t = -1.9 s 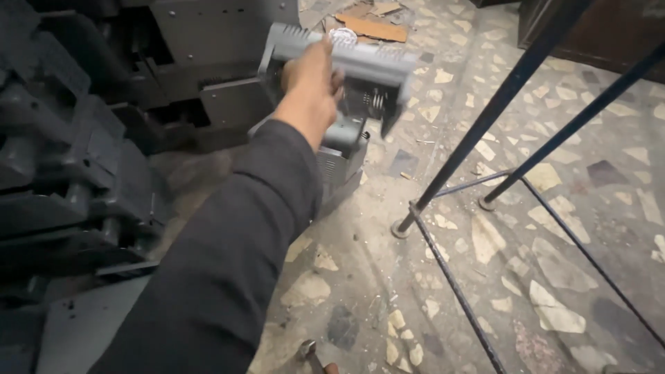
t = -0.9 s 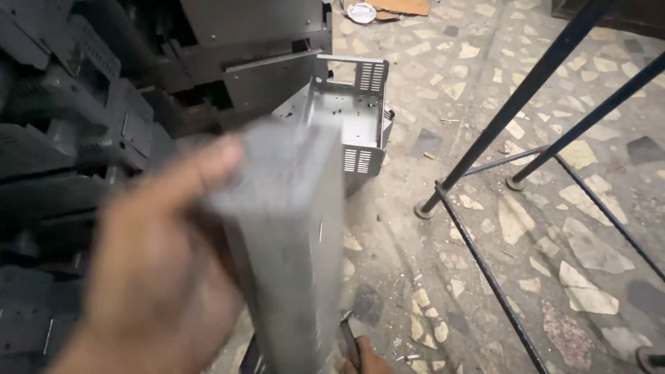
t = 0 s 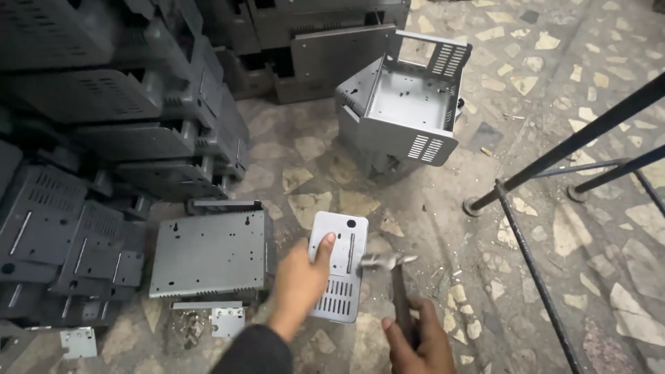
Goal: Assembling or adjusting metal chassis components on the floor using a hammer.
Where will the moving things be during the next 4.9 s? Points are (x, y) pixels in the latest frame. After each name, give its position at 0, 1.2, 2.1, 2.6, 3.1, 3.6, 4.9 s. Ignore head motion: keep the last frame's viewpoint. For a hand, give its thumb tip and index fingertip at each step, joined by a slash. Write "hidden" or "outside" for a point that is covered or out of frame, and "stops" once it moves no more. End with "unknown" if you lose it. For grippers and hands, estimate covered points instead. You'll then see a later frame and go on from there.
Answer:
hammer with dark handle: (400, 296) (462, 211) (404, 248) (419, 215) (407, 237) (470, 293) (450, 324)
gray vented metal chassis: (337, 266) (339, 266) (335, 263) (339, 264) (340, 263) (331, 251) (336, 247)
left hand: (332, 240)/(320, 252) (331, 240)/(327, 249) (329, 239)/(324, 250) (330, 238)/(324, 248) (332, 238)/(324, 253) (311, 235)/(315, 254) (311, 234)/(311, 249)
right hand: (387, 321)/(404, 302) (447, 250)/(451, 224) (408, 276)/(415, 252) (421, 242)/(418, 219) (412, 268)/(414, 241) (439, 325)/(460, 290) (421, 345)/(463, 324)

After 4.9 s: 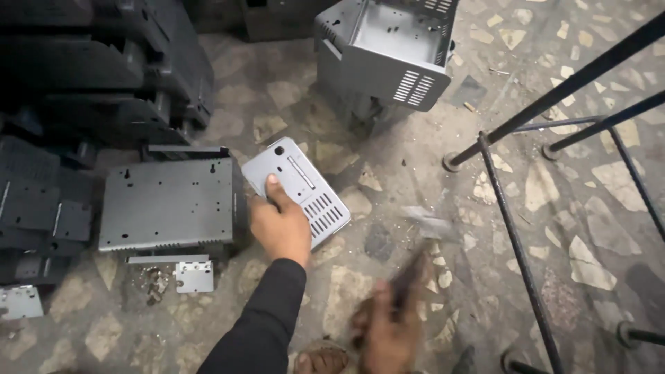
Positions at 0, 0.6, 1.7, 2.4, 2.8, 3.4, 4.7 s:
hammer with dark handle: (414, 268) (383, 253) (412, 260) (395, 259) (431, 257) (387, 264) (404, 238)
gray vented metal chassis: (297, 193) (285, 194) (324, 222) (295, 218) (294, 209) (287, 207) (286, 201)
left hand: (269, 178)/(271, 196) (264, 181)/(268, 197) (308, 180)/(314, 194) (273, 202)/(287, 208) (290, 195)/(289, 196) (283, 197)/(282, 193) (279, 192)/(280, 192)
right hand: (383, 289)/(426, 268) (385, 275)/(402, 235) (397, 287)/(416, 251) (379, 293)/(401, 254) (400, 288)/(431, 256) (382, 300)/(402, 260) (402, 273)/(408, 230)

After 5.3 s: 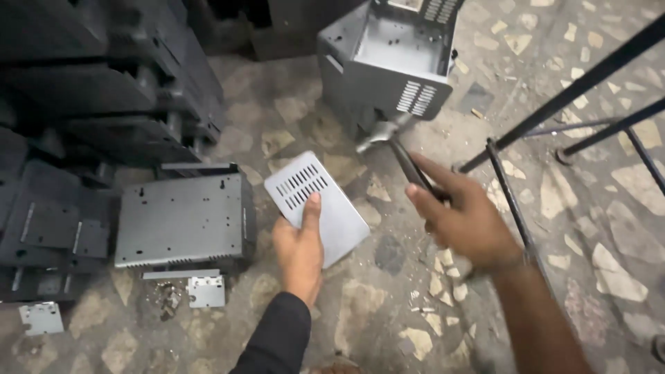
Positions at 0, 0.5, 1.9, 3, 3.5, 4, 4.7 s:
hammer with dark handle: (408, 166) (362, 115) hidden (445, 299) (454, 232) (462, 177) (449, 169)
gray vented metal chassis: (318, 209) (321, 201) (219, 165) (177, 200) stops
gray vented metal chassis: (403, 47) (403, 47) (403, 47) (390, 90) (346, 251) (355, 242) (358, 237)
left hand: (313, 196)/(318, 196) (313, 191)/(316, 189) (220, 243)/(218, 219) (404, 140)/(408, 124) (331, 217)/(335, 231) (350, 215)/(340, 225) (350, 213)/(340, 225)
right hand: (408, 190)/(410, 155) (363, 143)/(365, 113) unknown

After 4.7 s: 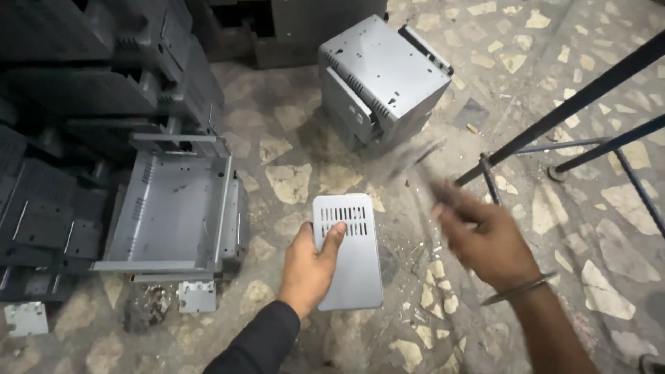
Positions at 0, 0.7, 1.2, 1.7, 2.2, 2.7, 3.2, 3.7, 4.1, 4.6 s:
hammer with dark handle: (436, 187) (404, 185) (417, 224) (475, 305) (435, 297) (439, 309) (455, 287) (436, 277) (426, 286) (414, 295)
gray vented metal chassis: (348, 250) (347, 256) (346, 253) (340, 239) (340, 236) (338, 234) (333, 237) (339, 230) (336, 221) (344, 270)
left hand: (339, 228)/(330, 238) (342, 231)/(329, 241) (335, 230)/(327, 241) (321, 224)/(315, 238) (317, 224)/(311, 239) (315, 225)/(310, 241) (314, 224)/(307, 239) (287, 243)/(310, 236) (372, 275)/(359, 271) (289, 206)/(332, 216)
right hand: (438, 210)/(439, 186) (413, 193)/(411, 169) (422, 250)/(425, 219) (438, 326)/(473, 301) (423, 331)/(448, 298) (418, 333)/(451, 303) (438, 311)/(458, 280) (426, 303)/(437, 269) (417, 308)/(429, 276) (404, 323)/(419, 286)

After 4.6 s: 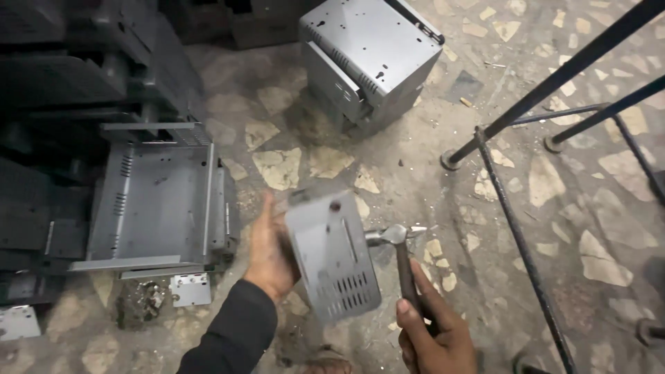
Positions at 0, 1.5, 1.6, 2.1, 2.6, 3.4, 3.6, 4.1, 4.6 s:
hammer with dark handle: (405, 275) (436, 277) (379, 270) (360, 276) (367, 277) (429, 205) (450, 150) (458, 131) (414, 173)
gray vented metal chassis: (330, 255) (308, 182) (312, 184) (300, 184) (304, 180) (346, 206) (345, 217) (348, 216) (342, 217)
left hand: (269, 191)/(316, 199) (300, 194)/(310, 192) (300, 193)/(311, 193) (295, 195)/(305, 190) (299, 193)/(307, 192) (330, 210)/(334, 212) (331, 219)/(336, 226) stops
right hand: (396, 304)/(410, 266) (392, 291)/(436, 267) (368, 293)/(410, 265) (344, 296)/(385, 265) (354, 304)/(390, 271) (425, 228)/(434, 193) (446, 171)/(456, 141) (447, 160)/(454, 130) (423, 182)/(420, 148)

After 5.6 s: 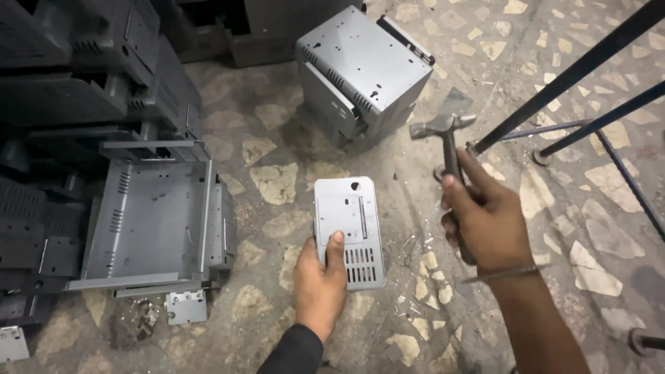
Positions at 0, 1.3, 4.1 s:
hammer with dark handle: (452, 166) (406, 208) (376, 317)
gray vented metal chassis: (349, 233) (198, 180) (198, 191)
gray vented metal chassis: (364, 59) (364, 59) (421, 179)
left hand: (339, 234)/(336, 245) (128, 169)/(183, 180) (436, 103)/(427, 130)
right hand: (443, 185)/(451, 156) (384, 211)/(381, 201) (408, 317)/(396, 300)

